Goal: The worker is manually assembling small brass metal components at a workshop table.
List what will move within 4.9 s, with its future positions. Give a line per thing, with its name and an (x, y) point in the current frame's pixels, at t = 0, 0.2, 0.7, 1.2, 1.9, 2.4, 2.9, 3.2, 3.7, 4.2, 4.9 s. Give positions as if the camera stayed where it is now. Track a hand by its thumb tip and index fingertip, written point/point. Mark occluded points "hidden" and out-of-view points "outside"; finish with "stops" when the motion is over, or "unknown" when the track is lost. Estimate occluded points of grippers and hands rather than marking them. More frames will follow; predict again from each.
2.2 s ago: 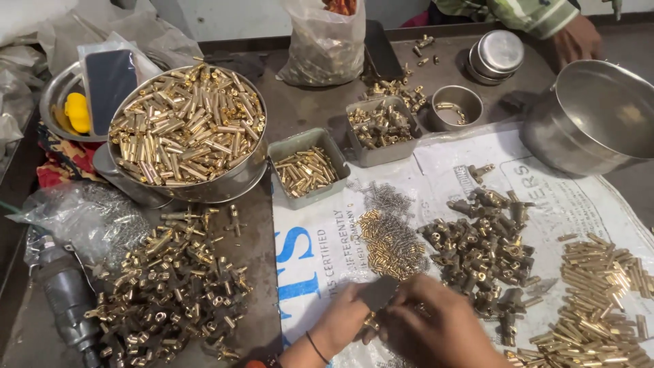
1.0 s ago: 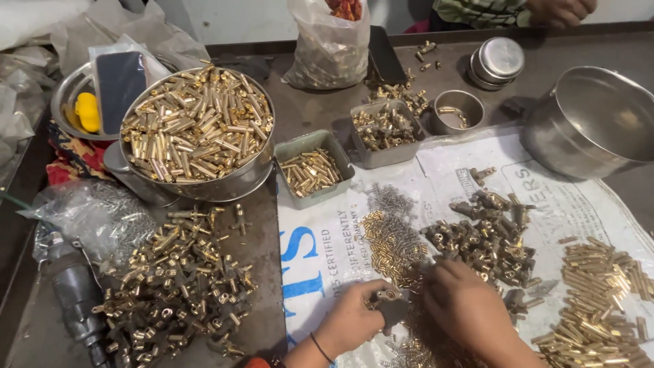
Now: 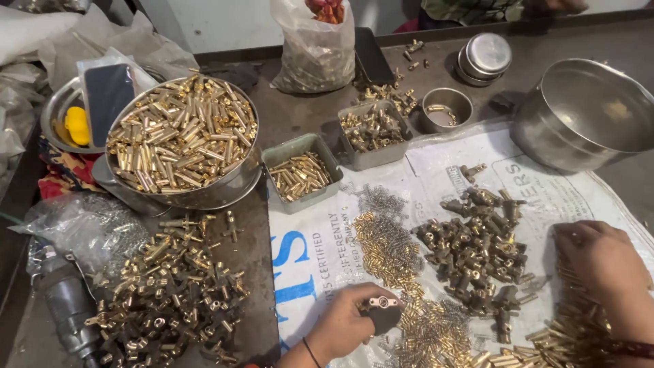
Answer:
bunch of brass fitting assemblies: (381, 304) (379, 304) (383, 302) (369, 325) (358, 313) (364, 318) (365, 321) (366, 321) (363, 325) (369, 317) (372, 325)
dark flanged brass fitting: hidden hidden hidden hidden hidden hidden hidden hidden (474, 274) (470, 281) (377, 281)
small brass tube: hidden (549, 221) (390, 291) hidden hidden hidden hidden hidden hidden hidden hidden
left hand: (392, 316)/(400, 305) (383, 320)/(393, 304) (389, 318)/(396, 308) (387, 303)/(392, 314) (359, 265)/(375, 296) (365, 287)/(377, 295) (373, 281)/(381, 296) (372, 282)/(382, 294) (374, 290)/(385, 301) (384, 315)/(393, 300) (384, 306)/(391, 284)
right hand: (562, 240)/(568, 226) (547, 229)/(557, 228) (405, 288)/(396, 286) (404, 315)/(398, 298) (403, 301)/(400, 287) (383, 307)/(380, 292) (386, 314)/(389, 298) (386, 313)/(389, 296) (436, 273)/(444, 265) (444, 284)/(448, 271) (412, 293)/(414, 276)

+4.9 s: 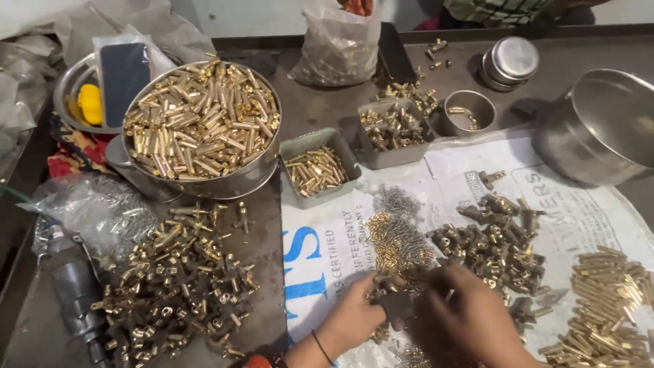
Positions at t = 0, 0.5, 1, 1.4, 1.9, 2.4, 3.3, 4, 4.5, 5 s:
bunch of brass fitting assemblies: (381, 325) (383, 323) (375, 325) (374, 327) (384, 320) (385, 327) (376, 340) (372, 325) stops
dark flanged brass fitting: (388, 281) (396, 297) (384, 288) (385, 291) (395, 301) (400, 306) (391, 307) hidden hidden hidden
small brass tube: hidden hidden hidden (572, 298) (404, 294) hidden hidden hidden hidden hidden
left hand: (395, 307)/(402, 285) (394, 315)/(407, 294) (395, 300)/(403, 284) (393, 304)/(393, 284) (396, 319)/(405, 302) (403, 324)/(408, 303) (400, 326)/(407, 314) (384, 283)/(396, 290) (385, 285)/(397, 302) (387, 287)/(398, 302)
right hand: (424, 296)/(426, 279) (420, 300)/(418, 288) (571, 284)/(576, 269) (545, 300)/(551, 295) (419, 297)/(410, 286) (428, 296)/(423, 279) (416, 311)/(415, 292) (432, 324)/(419, 296) (421, 325)/(410, 310) (408, 322)/(409, 310)

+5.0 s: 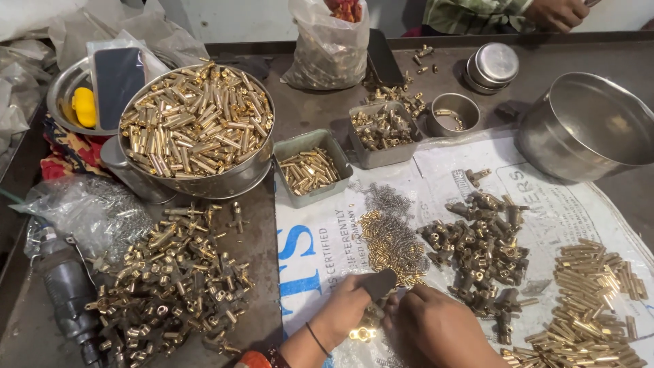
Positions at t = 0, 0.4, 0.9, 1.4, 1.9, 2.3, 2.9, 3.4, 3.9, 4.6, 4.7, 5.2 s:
left hand: (382, 284)/(393, 299) (381, 279)/(390, 291) (377, 279)/(383, 280) (376, 280)/(379, 282) (378, 280)/(386, 285) (378, 280)/(386, 284) (380, 282)/(389, 287) (377, 281)/(386, 283) (381, 282)/(392, 285) stops
right hand: (403, 318)/(404, 306) (406, 316)/(403, 298) (402, 305)/(408, 294) (400, 304)/(402, 287) (400, 307)/(402, 292) (401, 304)/(405, 291) (400, 305)/(404, 294) (401, 305)/(405, 292) (402, 303)/(405, 292) (400, 306)/(405, 293) stops

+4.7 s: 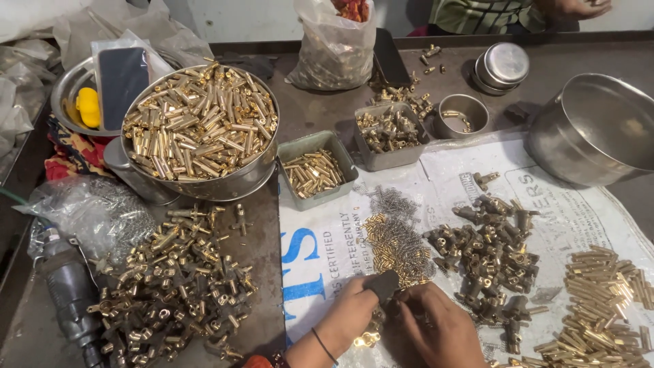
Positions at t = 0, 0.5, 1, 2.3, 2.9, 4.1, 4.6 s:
right hand: (405, 311)/(409, 298) (399, 309)/(405, 298) (398, 314)/(407, 304) (411, 313)/(403, 297) (412, 318)/(399, 297) (405, 319)/(401, 314) (404, 312)/(404, 299)

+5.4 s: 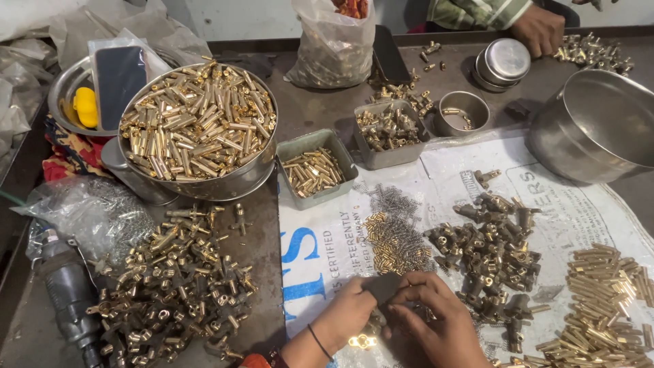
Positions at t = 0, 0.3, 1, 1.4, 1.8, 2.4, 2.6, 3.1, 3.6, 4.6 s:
dark flanged brass fitting: hidden hidden hidden hidden hidden hidden hidden (508, 311) (416, 315) (421, 353)
left hand: (386, 289)/(403, 293) (387, 291)/(402, 297) (392, 295)/(404, 301) (395, 294)/(404, 304) (393, 298)/(399, 306) (317, 337)/(319, 311) (294, 340)/(291, 324) (178, 314)/(183, 278) (412, 346)/(419, 295) outside/(427, 351)
right hand: (399, 313)/(400, 301) (399, 313)/(404, 303) (402, 314)/(408, 304) (406, 311)/(410, 302) (411, 308)/(414, 304) (415, 310)/(416, 304) (422, 308)/(422, 303) (514, 313)/(525, 301) (452, 314)/(446, 286) outside/(440, 358)

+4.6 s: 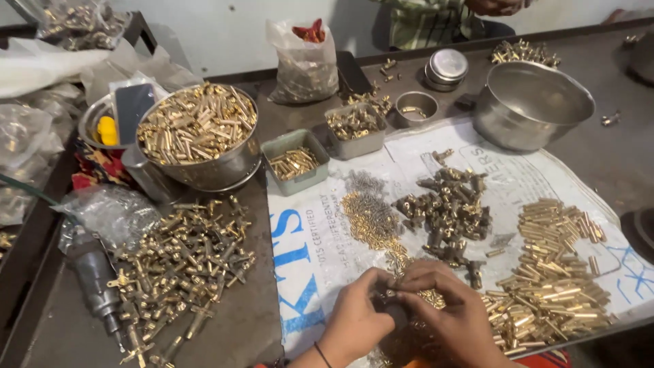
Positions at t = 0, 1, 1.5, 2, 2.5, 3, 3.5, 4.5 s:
dark flanged brass fitting: (389, 291) (374, 300) (353, 299) (345, 294) (352, 297) (358, 309) (346, 301) (357, 290)
left hand: (397, 313)/(394, 289) (371, 316)/(381, 294) (354, 283)/(367, 295) (347, 266)/(358, 296) (344, 267)/(360, 296) (358, 295)/(364, 308) (344, 275)/(358, 272) (358, 304)/(366, 282)
right hand: (405, 304)/(405, 293) (395, 287)/(387, 278) (396, 267)/(390, 248) (387, 282)/(377, 272) (363, 303)/(360, 288) (441, 243)/(451, 230) (377, 277)/(373, 254) (388, 280)/(387, 268)

